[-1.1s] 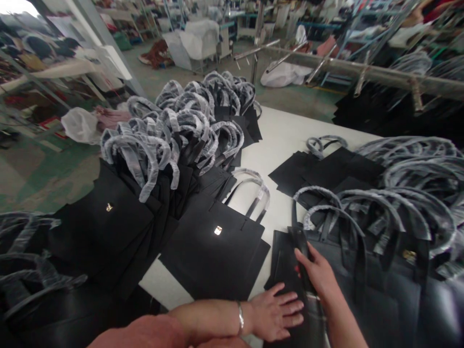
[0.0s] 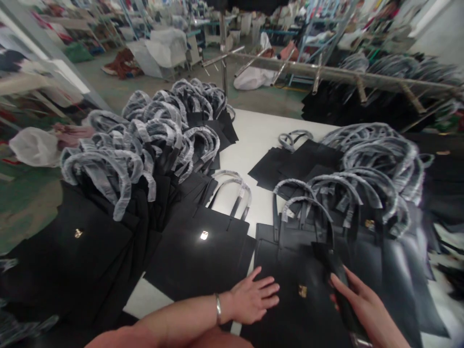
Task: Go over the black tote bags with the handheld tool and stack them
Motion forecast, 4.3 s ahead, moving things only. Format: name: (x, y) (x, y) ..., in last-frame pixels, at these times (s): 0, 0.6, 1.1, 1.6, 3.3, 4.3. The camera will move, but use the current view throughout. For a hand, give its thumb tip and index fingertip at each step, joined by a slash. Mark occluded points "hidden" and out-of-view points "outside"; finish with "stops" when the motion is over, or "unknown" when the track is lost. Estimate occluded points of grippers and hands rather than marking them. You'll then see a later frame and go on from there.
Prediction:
black handheld trimmer tool: (342, 290) (349, 321) (394, 340) (386, 338) outside outside
black tote bag with gold clasp: (301, 295) (301, 295) (301, 295) (301, 295) (299, 305) (303, 305)
left hand: (271, 315)/(280, 300) (294, 316)/(306, 300) (295, 316)/(307, 301) (294, 310)/(304, 300) (307, 327)/(322, 314) (305, 304)/(319, 301)
right hand: (328, 271)/(330, 264) (339, 297)/(339, 288) (377, 309)/(374, 304) (376, 312)/(373, 304) outside (375, 344)/(378, 330)

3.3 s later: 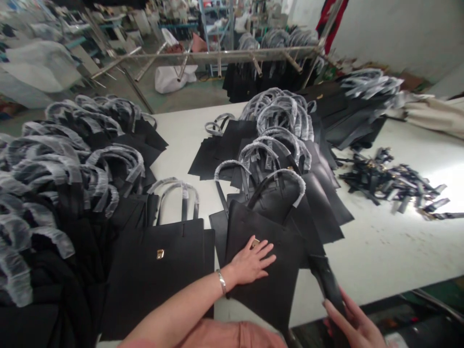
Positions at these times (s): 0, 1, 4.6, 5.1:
black handheld trimmer tool: (328, 288) (312, 257) (233, 251) hidden
black tote bag with gold clasp: (262, 263) (264, 261) (141, 280) (141, 280)
left hand: (270, 276)/(277, 258) (261, 260)/(270, 250) (254, 283)/(253, 268) (248, 286)/(251, 265)
right hand: (324, 299)/(328, 285) (300, 257)/(309, 245) (217, 239)/(224, 233) unknown

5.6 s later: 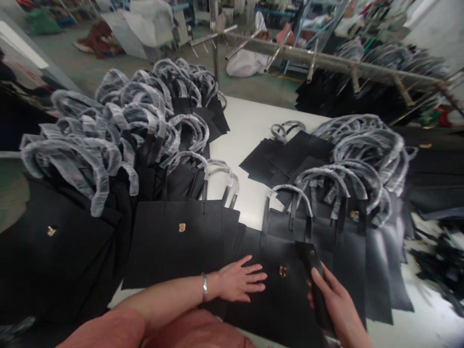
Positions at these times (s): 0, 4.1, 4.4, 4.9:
black handheld trimmer tool: hidden outside outside (350, 344)
black tote bag with gold clasp: (281, 285) outside (323, 340) (323, 334)
left hand: (254, 303)/(265, 289) (291, 262)/(294, 248) (295, 341)/(309, 326) (293, 337)/(306, 325)

